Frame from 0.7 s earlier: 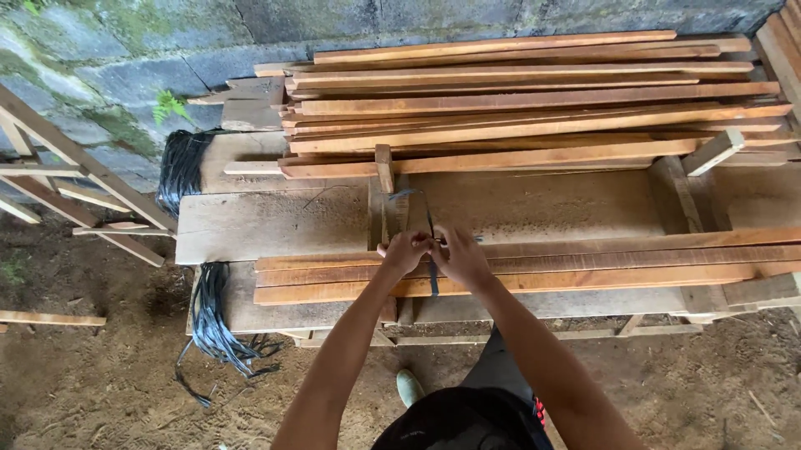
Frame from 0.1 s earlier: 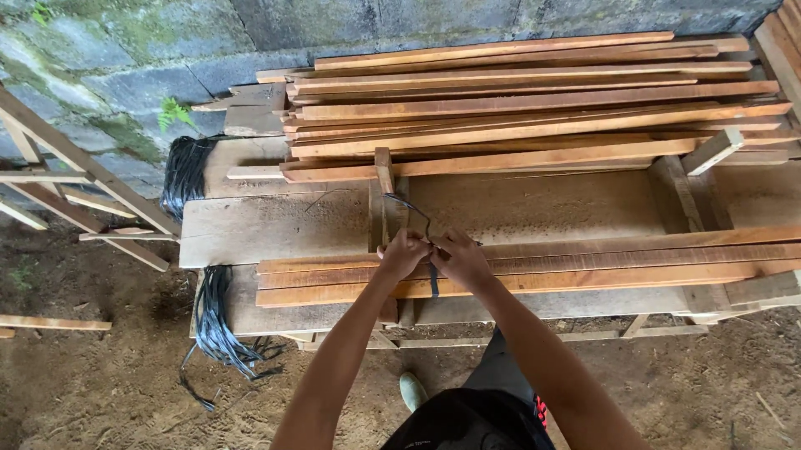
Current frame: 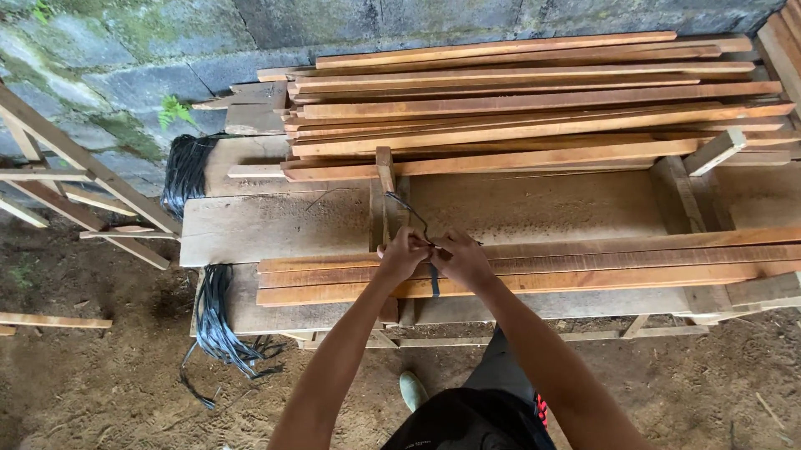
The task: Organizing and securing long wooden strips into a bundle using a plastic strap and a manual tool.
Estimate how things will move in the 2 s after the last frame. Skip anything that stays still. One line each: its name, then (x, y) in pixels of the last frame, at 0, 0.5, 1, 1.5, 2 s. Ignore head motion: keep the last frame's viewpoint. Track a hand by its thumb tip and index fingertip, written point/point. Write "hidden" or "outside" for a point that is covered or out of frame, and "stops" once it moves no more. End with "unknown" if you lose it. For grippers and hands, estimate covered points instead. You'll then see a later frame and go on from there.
left hand: (430, 249)/(423, 239) (426, 247)/(414, 236) (423, 248)/(423, 242) (425, 248)/(422, 244) (423, 249)/(413, 252)

